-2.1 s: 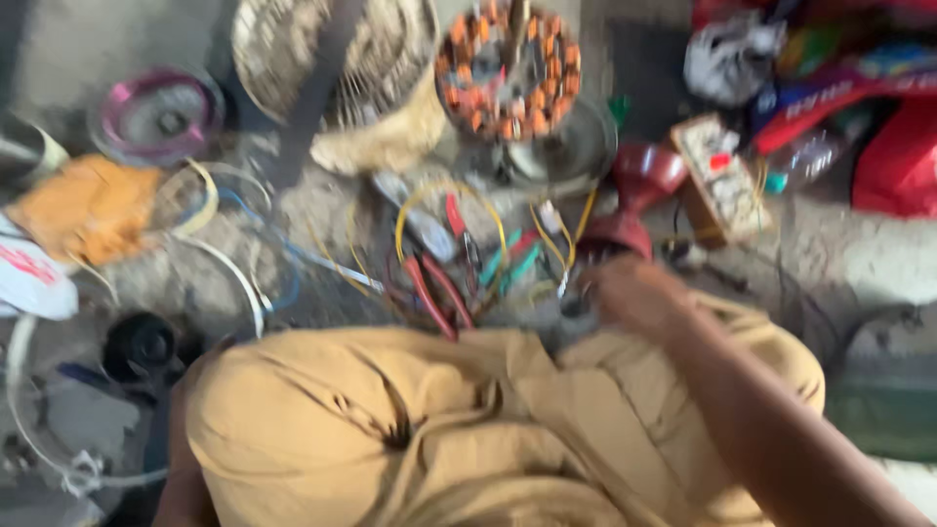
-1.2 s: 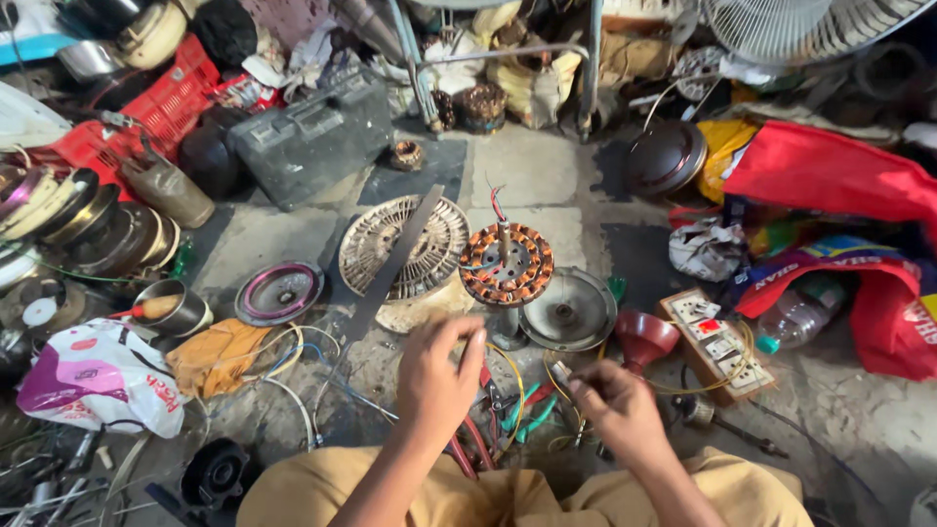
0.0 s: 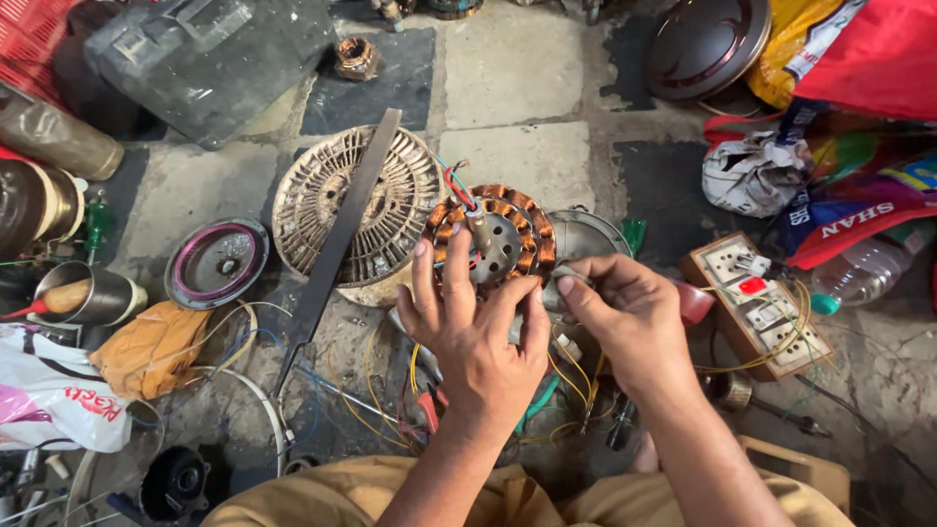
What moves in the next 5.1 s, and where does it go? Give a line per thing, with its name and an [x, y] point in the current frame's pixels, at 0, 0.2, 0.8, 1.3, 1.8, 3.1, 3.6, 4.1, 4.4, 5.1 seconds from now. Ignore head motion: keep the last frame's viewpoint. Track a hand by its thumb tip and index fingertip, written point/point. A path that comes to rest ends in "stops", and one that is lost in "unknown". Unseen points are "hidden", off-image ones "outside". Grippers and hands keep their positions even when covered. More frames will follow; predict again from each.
left hand: [536, 292]/[530, 281] [539, 295]/[533, 278] [548, 297]/[536, 283] [541, 297]/[535, 285] [543, 297]/[532, 286] [566, 294]/[559, 270] stops
right hand: [568, 282]/[568, 275] [559, 290]/[558, 283] [559, 281]/[559, 279] [571, 279]/[576, 268] [551, 281]/[558, 273] [585, 288]/[578, 248] [641, 242]/[642, 219] [582, 281]/[569, 250] [585, 276]/[563, 235] [582, 280]/[563, 241]

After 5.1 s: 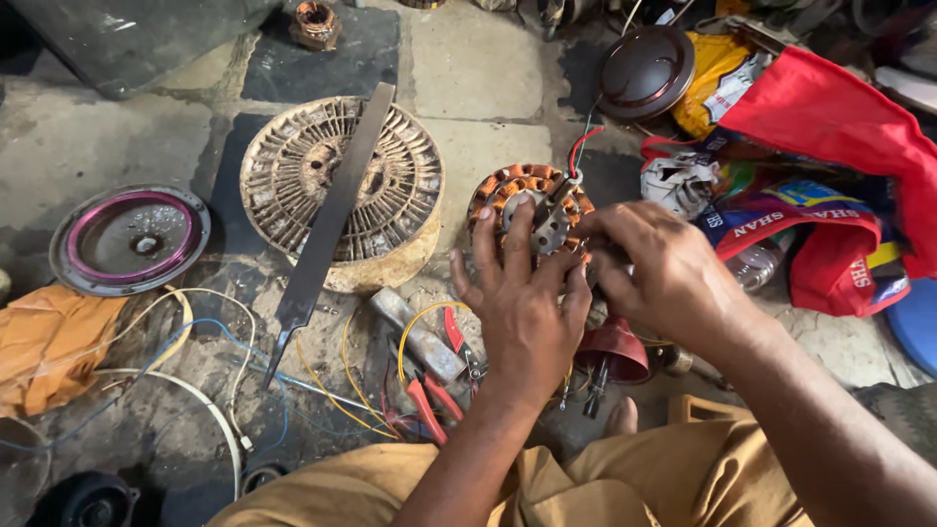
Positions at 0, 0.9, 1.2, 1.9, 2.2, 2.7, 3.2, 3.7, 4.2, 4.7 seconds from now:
copper-wound fan stator with shaft: [531, 218] [531, 219] [533, 220] [517, 219] stops
small gray scrap of sandpaper: hidden hidden hidden hidden [551, 258] [551, 268] [551, 279] [553, 275] [555, 270] hidden
left hand: [583, 273]/[575, 256] [575, 278]/[570, 250] [576, 276]/[569, 262] [553, 266]/[545, 256] [543, 269]/[534, 259] [535, 273]/[518, 263] [538, 271]/[530, 261] [549, 276]/[534, 259] stops
right hand: [602, 259]/[590, 223] [590, 268]/[578, 249] [630, 231]/[638, 203] [598, 300]/[583, 285] [559, 256]/[558, 247] [543, 274]/[549, 258] [561, 261]/[565, 247] [555, 263]/[558, 252] [555, 262]/[555, 249] [581, 242]/[582, 235]

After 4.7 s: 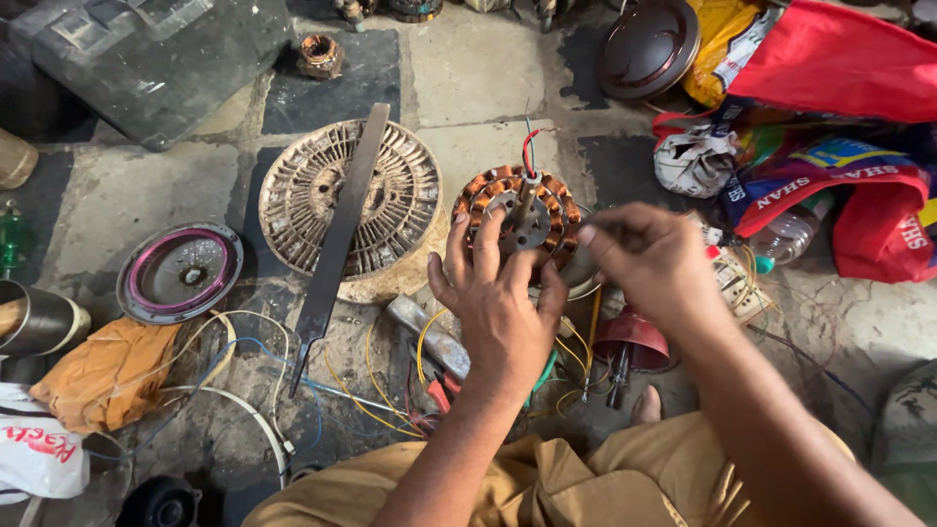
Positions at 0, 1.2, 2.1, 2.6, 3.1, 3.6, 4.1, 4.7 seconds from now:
right hand: [586, 235]/[589, 227] [565, 268]/[554, 249] [568, 257]/[557, 241] [593, 211]/[600, 172] [617, 298]/[610, 273] [600, 291]/[607, 284] [599, 280]/[587, 270] [556, 251]/[560, 233]

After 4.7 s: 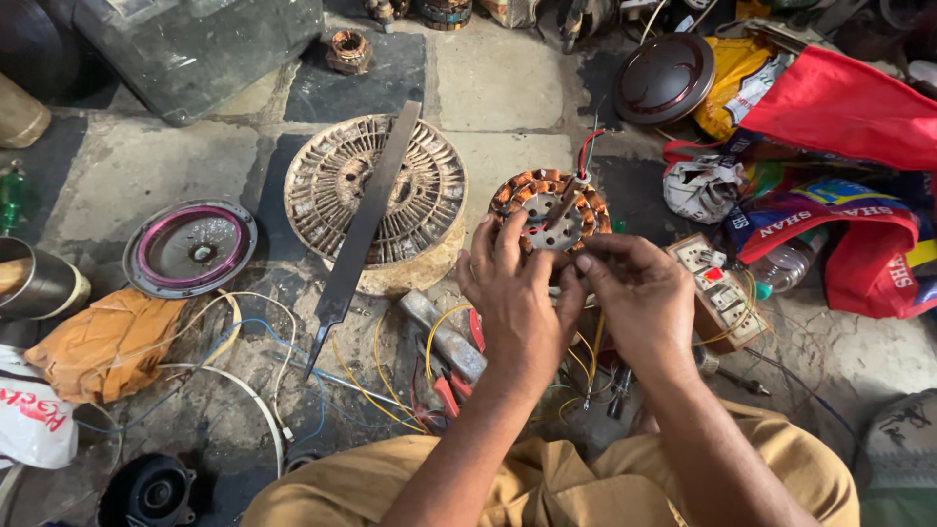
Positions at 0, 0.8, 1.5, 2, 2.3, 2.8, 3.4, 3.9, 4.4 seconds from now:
right hand: [583, 260]/[588, 243] [586, 262]/[594, 228] [599, 247]/[609, 218] [575, 261]/[579, 222] [633, 223]/[648, 190] [575, 270]/[580, 247] [598, 255]/[600, 233] [568, 269]/[574, 258] [575, 269]/[578, 258]

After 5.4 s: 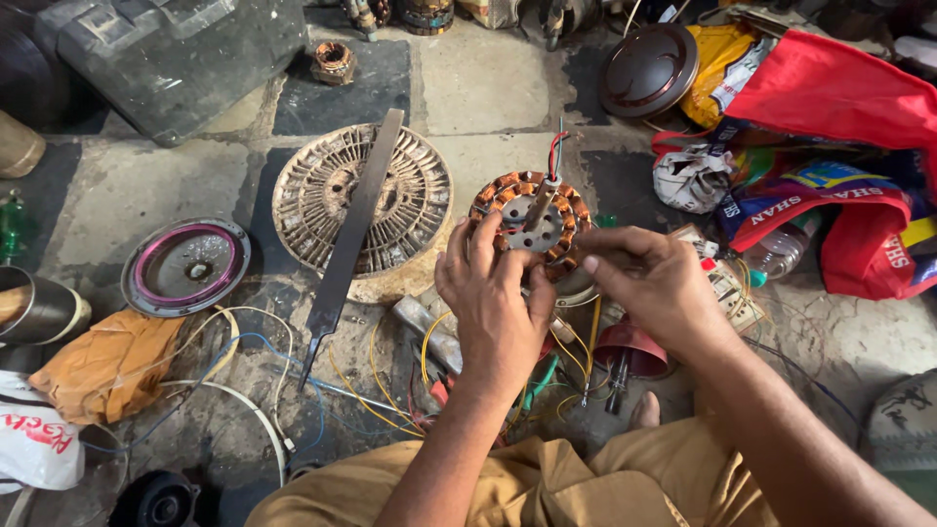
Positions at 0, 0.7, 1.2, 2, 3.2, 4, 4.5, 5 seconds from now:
left hand: [541, 277]/[531, 264] [540, 276]/[531, 262] [547, 276]/[524, 248] [562, 283]/[541, 239] [563, 285]/[547, 239] [562, 283]/[545, 241] [548, 265]/[537, 244] [548, 261]/[542, 248]
right hand: [588, 263]/[579, 244] [570, 244]/[575, 216] [567, 245]/[561, 228] [586, 249]/[587, 232] [570, 255]/[564, 237] [662, 232]/[661, 218] [617, 313]/[602, 297] [631, 266]/[620, 255]

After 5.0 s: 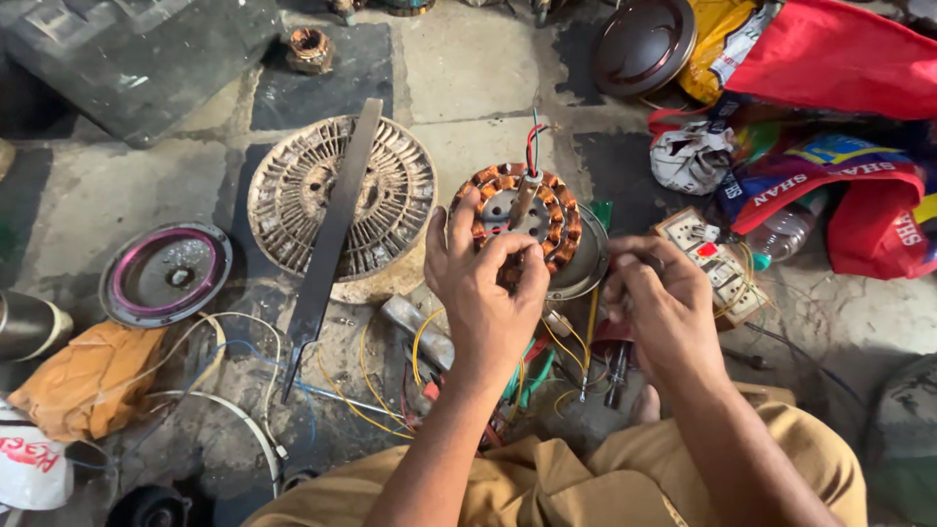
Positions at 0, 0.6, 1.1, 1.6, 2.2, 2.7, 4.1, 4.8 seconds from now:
right hand: [624, 257]/[613, 245] [629, 267]/[617, 264] [627, 262]/[612, 256] [634, 255]/[628, 250] [561, 247]/[564, 225] [597, 194]/[603, 192] [551, 243]/[552, 226] [592, 248]/[585, 228]

